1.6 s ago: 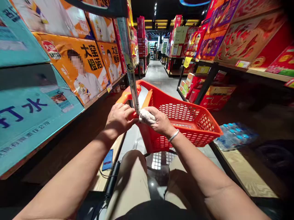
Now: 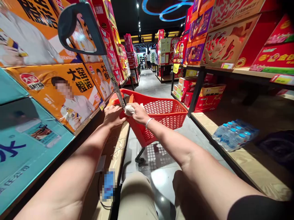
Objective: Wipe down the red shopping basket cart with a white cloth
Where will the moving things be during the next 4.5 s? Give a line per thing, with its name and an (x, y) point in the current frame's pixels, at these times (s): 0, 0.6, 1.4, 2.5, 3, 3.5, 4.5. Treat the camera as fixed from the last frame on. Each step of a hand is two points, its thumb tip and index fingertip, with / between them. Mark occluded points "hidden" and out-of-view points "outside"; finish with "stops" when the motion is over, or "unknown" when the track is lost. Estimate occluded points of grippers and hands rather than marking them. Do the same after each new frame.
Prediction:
red shopping basket cart: (152, 115) (153, 116) (154, 117) (152, 117) (152, 118) (149, 116) (145, 118)
white cloth: (156, 113) (148, 113) (143, 114) (149, 127) (159, 142) (160, 135) (163, 117)
left hand: (126, 117)/(123, 113) (131, 117)/(126, 106) (133, 121)/(134, 113) (133, 122)/(133, 111) (145, 119)/(144, 118) (145, 122)/(143, 117) (143, 121)/(141, 118)

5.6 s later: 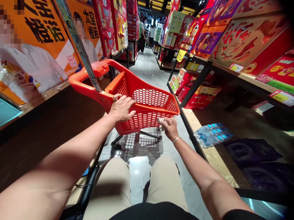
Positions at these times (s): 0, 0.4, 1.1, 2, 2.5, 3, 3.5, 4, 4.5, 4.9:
red shopping basket cart: (136, 105) (136, 106) (137, 103) (136, 97) (137, 97) (138, 96) (138, 97) (137, 97) (139, 98) (140, 96)
white cloth: (161, 123) (168, 121) (146, 109) (164, 118) (166, 118) (158, 135) (162, 126) (153, 125) (147, 132) (161, 119)
left hand: (135, 111)/(135, 104) (135, 111)/(135, 105) (137, 110)/(136, 105) (146, 118)/(149, 104) (148, 117)/(149, 107) (146, 116)/(148, 107) (140, 117)/(143, 110) (151, 137)/(152, 125) (144, 122)/(145, 125) (141, 117)/(140, 121)
right hand: (165, 125)/(161, 123) (168, 126)/(164, 125) (152, 115)/(147, 107) (168, 122)/(165, 115) (170, 122)/(166, 117) (157, 137)/(154, 138) (168, 128)/(160, 122) (158, 130)/(152, 123) (149, 137)/(146, 137) (158, 126)/(156, 125)

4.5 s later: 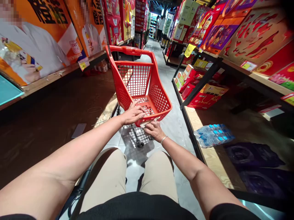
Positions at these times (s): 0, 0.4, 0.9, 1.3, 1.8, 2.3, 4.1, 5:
red shopping basket cart: (140, 90) (142, 88) (142, 87) (140, 88) (140, 90) (140, 92) (147, 90) (149, 92)
white cloth: (146, 126) (161, 114) (162, 106) (158, 111) (152, 114) (152, 100) hidden (165, 94)
left hand: (144, 115)/(144, 118) (141, 110)/(140, 114) (141, 120)/(138, 114) (140, 117)/(135, 115) (129, 112)/(133, 109) (132, 119)/(135, 113) (133, 108)/(127, 112) (139, 114)/(137, 106)
right hand: (148, 130)/(145, 131) (158, 121)/(156, 120) (162, 115)/(158, 108) (160, 115)/(154, 110) (156, 116)/(151, 112) (156, 103)/(151, 100) unknown

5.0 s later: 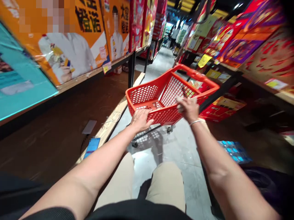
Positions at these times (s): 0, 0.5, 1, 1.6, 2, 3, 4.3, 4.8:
red shopping basket cart: (165, 99) (167, 100) (172, 99) (171, 104) (172, 105) (173, 106) (168, 108) (169, 109)
white cloth: (181, 103) (165, 110) (163, 118) (157, 119) (187, 111) (207, 106) (222, 108) (189, 113)
left hand: (153, 120)/(151, 112) (153, 113)/(149, 112) (147, 107)/(144, 110) (144, 105)/(140, 110) (148, 105)/(146, 108) (150, 116)/(152, 99) (148, 109)/(149, 107) (172, 113)/(175, 108)
right hand: (182, 106)/(178, 101) (166, 114)/(164, 108) (161, 123)/(159, 120) (156, 125)/(152, 124) (179, 119)/(177, 114) (200, 115)/(200, 105) (220, 116)/(214, 108) (192, 118)/(185, 112)

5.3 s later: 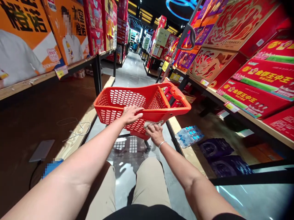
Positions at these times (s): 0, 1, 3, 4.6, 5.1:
red shopping basket cart: (140, 110) (137, 111) (130, 113) (141, 116) (139, 117)
white cloth: (149, 126) (193, 109) (166, 104) (175, 114) (171, 104)
left hand: (142, 114)/(143, 110) (133, 111)/(133, 110) (150, 121)/(148, 116) (125, 114)/(128, 122) (142, 130)/(134, 117)
right hand: (151, 131)/(147, 129) (185, 116)/(182, 111) (166, 105)/(163, 103) (174, 119)/(171, 117) (174, 111)/(170, 103)

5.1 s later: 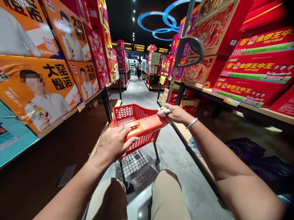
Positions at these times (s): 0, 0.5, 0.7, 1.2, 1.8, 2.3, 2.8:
red shopping basket cart: (137, 128) (136, 128) (136, 129) (134, 129) (130, 128) (135, 130) (135, 134)
white cloth: (163, 112) (155, 113) (152, 113) (161, 122) (153, 122) (162, 120) (157, 129)
left hand: (137, 138)/(132, 129) (126, 135)/(122, 128) (126, 134)/(123, 127) (118, 133)/(116, 127) (137, 138)/(137, 124) (110, 126)/(112, 117) (109, 138)/(105, 121)

